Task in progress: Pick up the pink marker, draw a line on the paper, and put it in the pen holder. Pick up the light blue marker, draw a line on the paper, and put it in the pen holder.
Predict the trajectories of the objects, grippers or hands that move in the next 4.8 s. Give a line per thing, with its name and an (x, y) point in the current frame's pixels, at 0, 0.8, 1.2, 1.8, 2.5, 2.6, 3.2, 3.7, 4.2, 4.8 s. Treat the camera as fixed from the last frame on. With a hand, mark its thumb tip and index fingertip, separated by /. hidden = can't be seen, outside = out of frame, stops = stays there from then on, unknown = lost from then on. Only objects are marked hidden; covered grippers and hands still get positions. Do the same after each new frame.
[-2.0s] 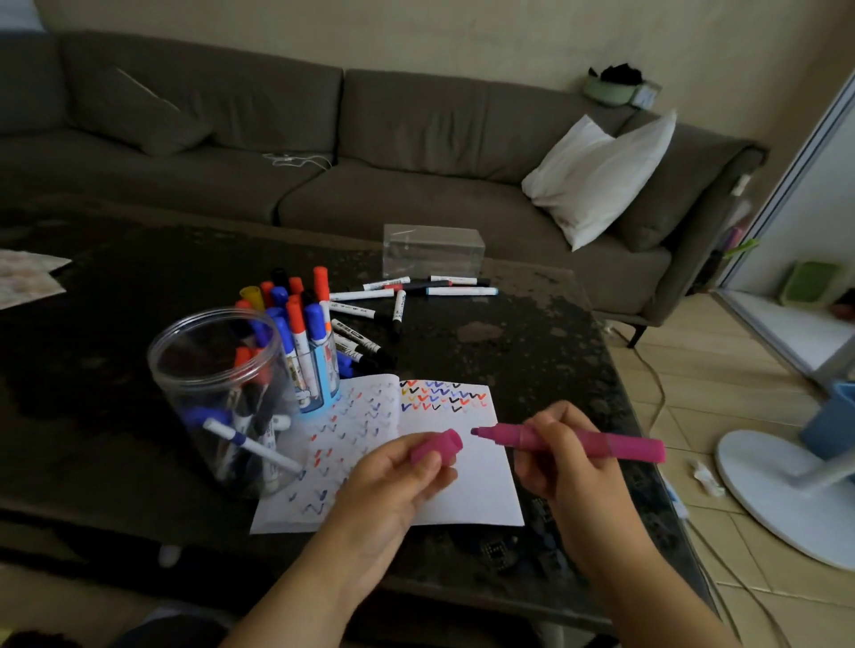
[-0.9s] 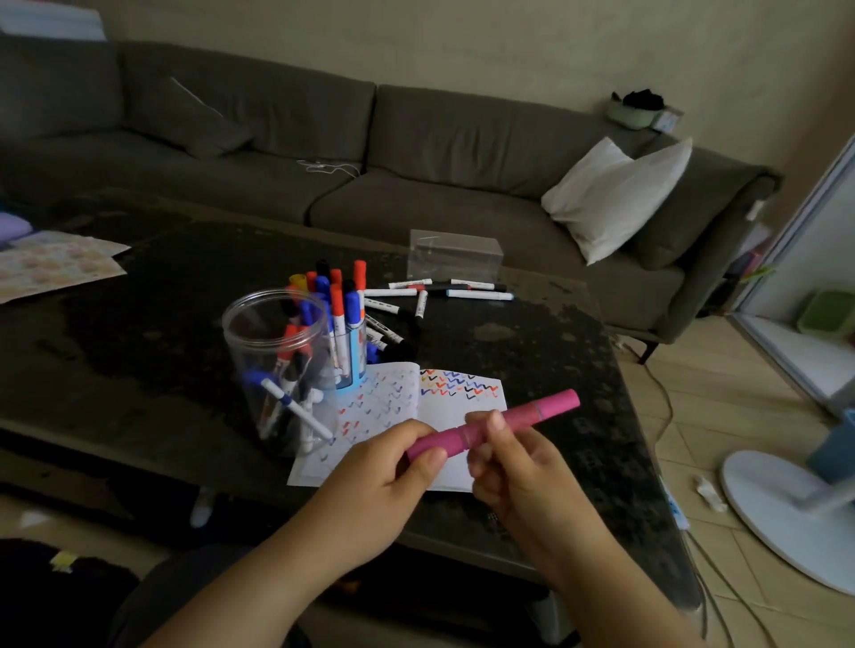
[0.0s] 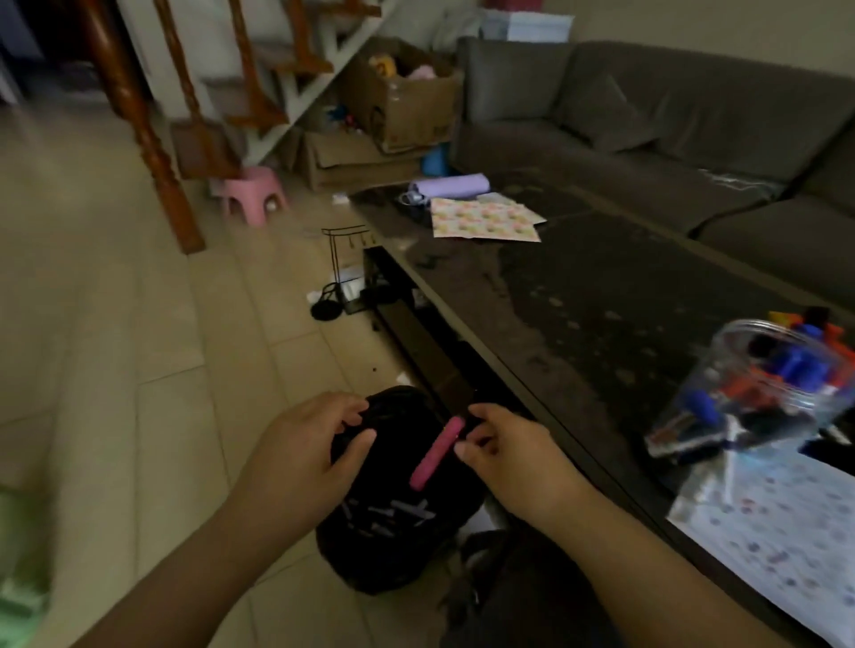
left hand: (381, 432)/(376, 406) outside outside outside outside outside outside outside outside outside
right hand: (455, 435)/(454, 408) outside outside outside outside outside outside outside outside outside

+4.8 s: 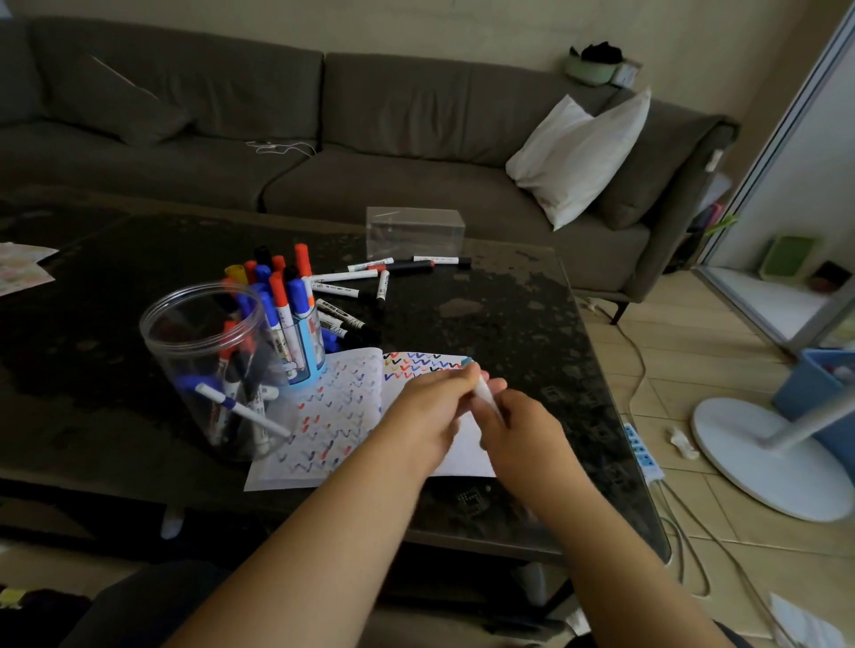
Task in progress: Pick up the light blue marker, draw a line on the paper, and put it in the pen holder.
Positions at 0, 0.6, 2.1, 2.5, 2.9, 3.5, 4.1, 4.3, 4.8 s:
white marker with light blue ends: (489, 398) (470, 394) (497, 364) (499, 366) (507, 366) (534, 378) (521, 415) (512, 416) (298, 403)
left hand: (476, 369)/(491, 381) (454, 349)/(466, 368) (413, 407)/(407, 397) (412, 404)/(406, 393) (411, 405)/(410, 391) (416, 391)/(431, 396) (444, 425)/(449, 451) (438, 428)/(441, 455) (227, 441)/(228, 423)
right hand: (475, 390)/(474, 416) (459, 395)/(448, 434) (462, 362)/(462, 370) (468, 366)/(466, 372) (469, 363)/(473, 365) (491, 364)/(492, 386) (477, 385)/(495, 422) (464, 383)/(488, 423) (328, 376)/(320, 387)

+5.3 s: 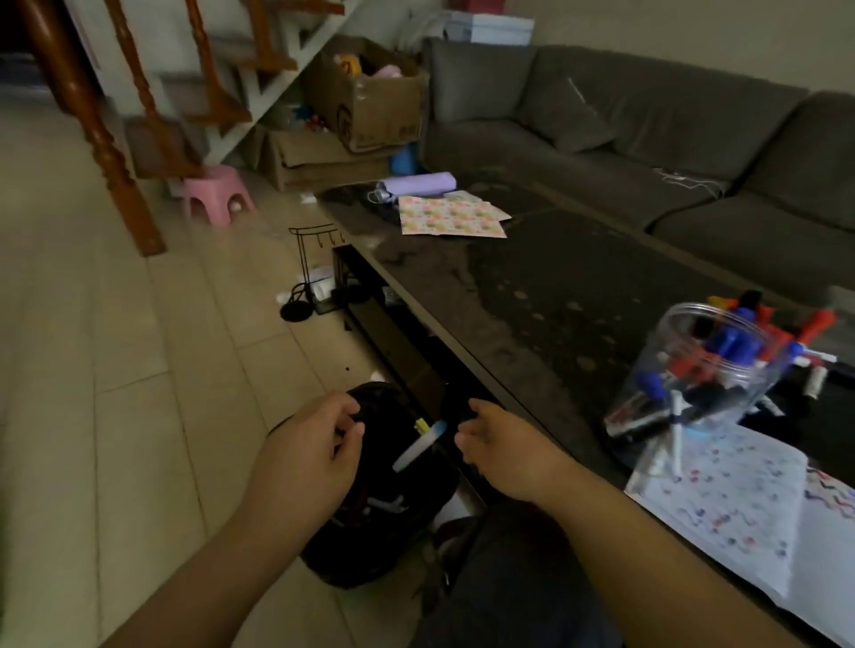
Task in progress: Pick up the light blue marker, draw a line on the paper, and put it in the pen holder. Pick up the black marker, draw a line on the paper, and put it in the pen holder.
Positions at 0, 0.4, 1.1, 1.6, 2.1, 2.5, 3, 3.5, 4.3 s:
white marker with black cap: (812, 387) (812, 387) (812, 387) (812, 387) outside outside outside outside outside
left hand: (362, 418)/(365, 403) (503, 407)/(504, 391) outside outside outside outside outside outside outside
right hand: (455, 428)/(462, 399) (584, 439)/(582, 431) outside (822, 397)/(811, 373) outside outside outside outside outside

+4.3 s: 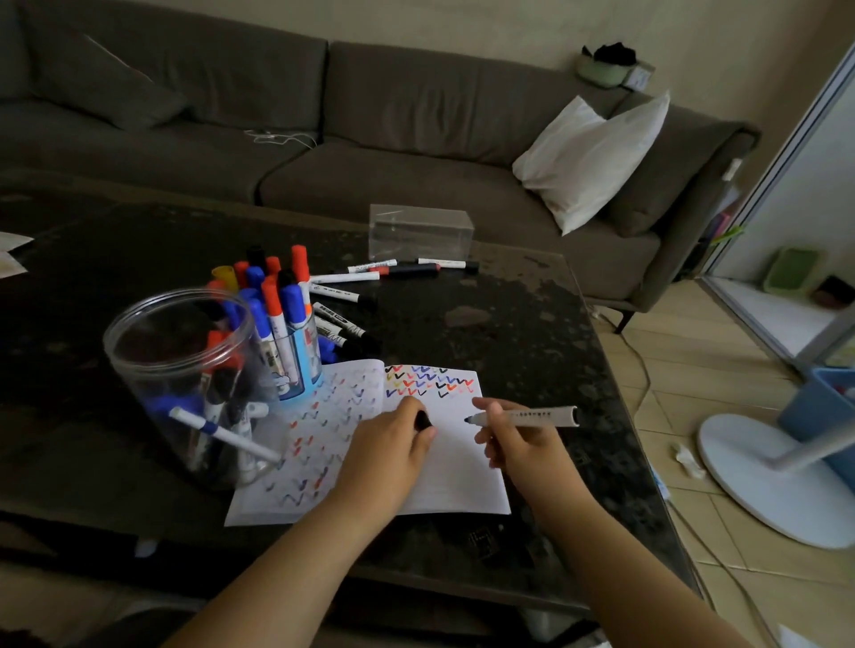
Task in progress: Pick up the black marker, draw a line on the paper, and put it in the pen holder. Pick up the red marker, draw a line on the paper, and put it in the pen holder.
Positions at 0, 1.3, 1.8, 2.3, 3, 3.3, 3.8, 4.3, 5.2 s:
white marker with black cap: (524, 418) (516, 388) (513, 395) (512, 426) (517, 454) (410, 455) outside hidden hidden
left hand: (435, 415)/(426, 404) (435, 423)/(435, 414) (413, 404)/(419, 394) (414, 460)/(431, 444) (456, 518)/(462, 570) (339, 514)/(352, 517) outside outside (422, 336)/(420, 312)
right hand: (485, 401)/(471, 402) (478, 378)/(478, 387) (485, 380)/(468, 388) (486, 413)/(481, 440) (499, 433)/(504, 476) (452, 451)/(419, 466) outside outside (462, 337)/(462, 320)

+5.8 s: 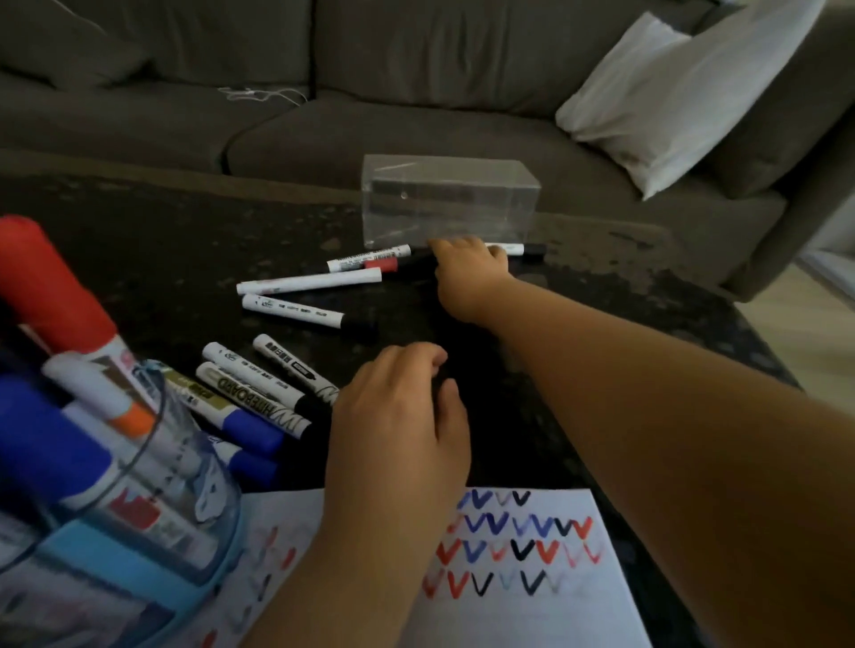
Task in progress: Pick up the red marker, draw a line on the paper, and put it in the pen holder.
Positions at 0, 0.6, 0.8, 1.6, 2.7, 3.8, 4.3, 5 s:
black-barreled marker with red cap: (419, 262) (551, 449) outside hidden (733, 592) (812, 596) hidden hidden
left hand: (457, 375)/(456, 336) (481, 428)/(484, 410) (513, 635)/outside unknown
right hand: (437, 273)/(431, 240) (506, 403)/(480, 386) outside unknown

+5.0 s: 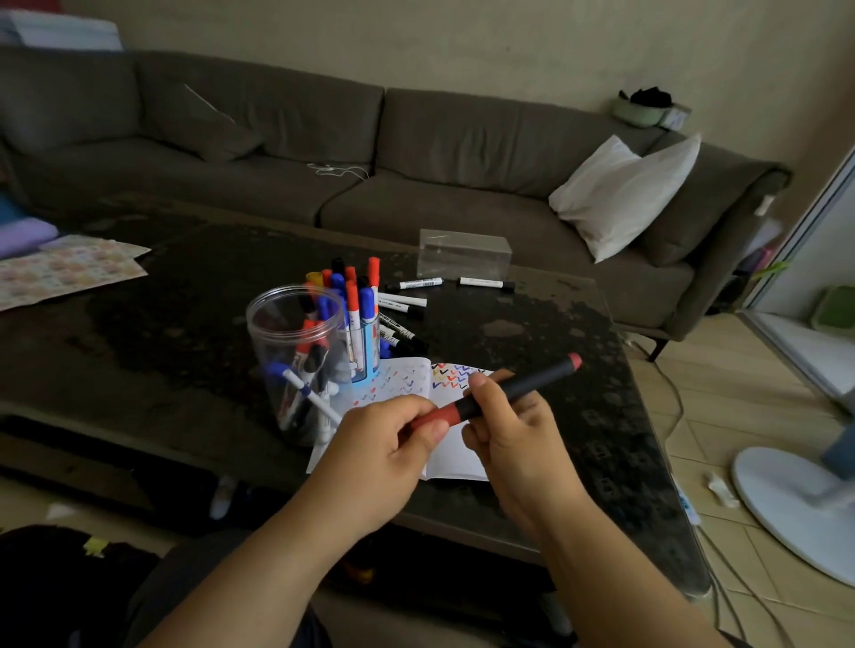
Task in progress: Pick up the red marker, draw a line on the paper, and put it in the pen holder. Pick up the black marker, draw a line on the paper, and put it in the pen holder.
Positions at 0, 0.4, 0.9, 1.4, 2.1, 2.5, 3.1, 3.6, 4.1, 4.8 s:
black-barreled marker with red cap: (497, 393) (415, 407) (403, 286) (311, 364) stops
white marker with black cap: (486, 283) (486, 283) (486, 283) (486, 283) (486, 283) (486, 283) (486, 283) (480, 289) (505, 296) (510, 466)
left hand: (448, 412)/(453, 422) (388, 405)/(379, 410) (292, 371)/(290, 345) (275, 389)/(276, 365) (431, 387)/(434, 367) (472, 356)/(472, 340) (467, 351)/(464, 337) (472, 350)/(467, 329) (467, 350)/(464, 336) (479, 403)/(502, 421)
right hand: (468, 375)/(480, 406) (421, 419)/(416, 389) (378, 282)/(383, 277) (304, 313)/(320, 314) (482, 368)/(483, 359) (519, 358)/(522, 346) (503, 290)/(511, 283) (496, 290)/(500, 286) (505, 307)/(508, 302) (491, 408)/(472, 435)

